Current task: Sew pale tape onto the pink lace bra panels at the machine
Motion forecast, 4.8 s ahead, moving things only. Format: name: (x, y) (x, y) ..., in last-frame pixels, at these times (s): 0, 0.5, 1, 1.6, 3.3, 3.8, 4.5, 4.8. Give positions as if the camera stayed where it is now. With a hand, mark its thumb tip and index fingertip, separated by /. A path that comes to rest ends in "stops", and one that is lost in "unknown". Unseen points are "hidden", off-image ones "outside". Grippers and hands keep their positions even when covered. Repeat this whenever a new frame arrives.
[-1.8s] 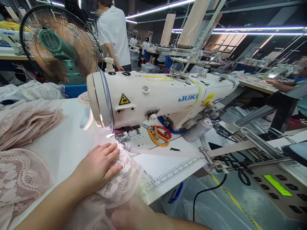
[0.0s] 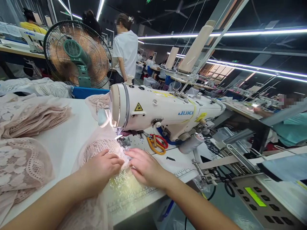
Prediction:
pink lace bra panel: (98, 178) (99, 176) (98, 173) (95, 168) (99, 171) (104, 169) (105, 163) (106, 161)
left hand: (111, 173)/(120, 174) (111, 169)/(121, 171) (114, 159)/(118, 160) (111, 148)/(116, 150) unknown
right hand: (133, 169)/(130, 170) (132, 173)/(131, 176) (126, 168)/(126, 167) (125, 167)/(125, 168) (122, 176)/(121, 181) (125, 167)/(123, 171) (122, 158)/(119, 156) (124, 162)/(123, 162)

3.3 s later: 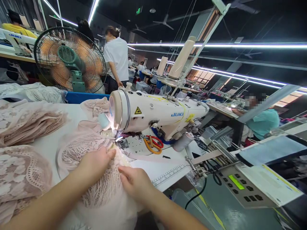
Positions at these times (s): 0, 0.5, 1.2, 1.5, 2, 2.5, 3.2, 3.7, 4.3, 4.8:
pink lace bra panel: (101, 174) (104, 172) (106, 167) (106, 164) (107, 160) (107, 151) (106, 146) (105, 144) (102, 142) (101, 137)
right hand: (123, 177)/(123, 182) (125, 168)/(123, 172) (122, 160)/(119, 158) (125, 163)/(123, 164) (130, 166)/(121, 159) (131, 169)/(120, 150) (131, 169)/(121, 156) (134, 172)/(131, 170) (134, 175)/(127, 167) (133, 171)/(123, 158)

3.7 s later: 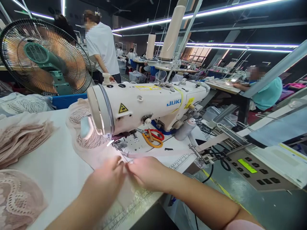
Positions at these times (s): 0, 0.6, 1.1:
pink lace bra panel: (98, 150) (95, 148) (92, 143)
left hand: (116, 171)/(118, 164) (113, 183)/(121, 170) (107, 169)/(117, 166)
right hand: (134, 174)/(131, 173) (134, 178)/(126, 170) (133, 173)/(121, 161)

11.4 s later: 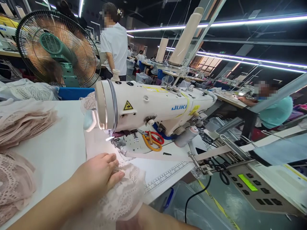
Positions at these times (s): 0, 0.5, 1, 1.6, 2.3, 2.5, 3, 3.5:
pink lace bra panel: (115, 188) (113, 178) (111, 174) (100, 171) (92, 180) (93, 179) (94, 179) (92, 182)
left hand: (122, 171)/(117, 172) (119, 165)/(115, 154) (115, 162)/(110, 154) (95, 161)/(107, 151) (109, 179)/(121, 173) (107, 173)/(117, 171) (104, 159)/(111, 161) (105, 158)/(112, 157)

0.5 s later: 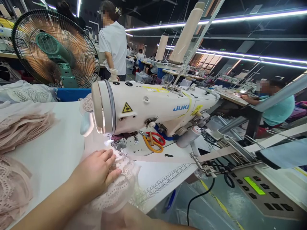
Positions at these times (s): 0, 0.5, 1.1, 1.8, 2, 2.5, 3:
pink lace bra panel: (113, 182) (111, 178) (100, 175) (92, 184) (93, 184) (94, 184) (91, 187)
left hand: (119, 168)/(115, 156) (115, 165)/(110, 156) (95, 165)/(107, 154) (109, 183)/(122, 176) (107, 177)/(117, 175) (103, 162)/(111, 164) (105, 161)/(112, 160)

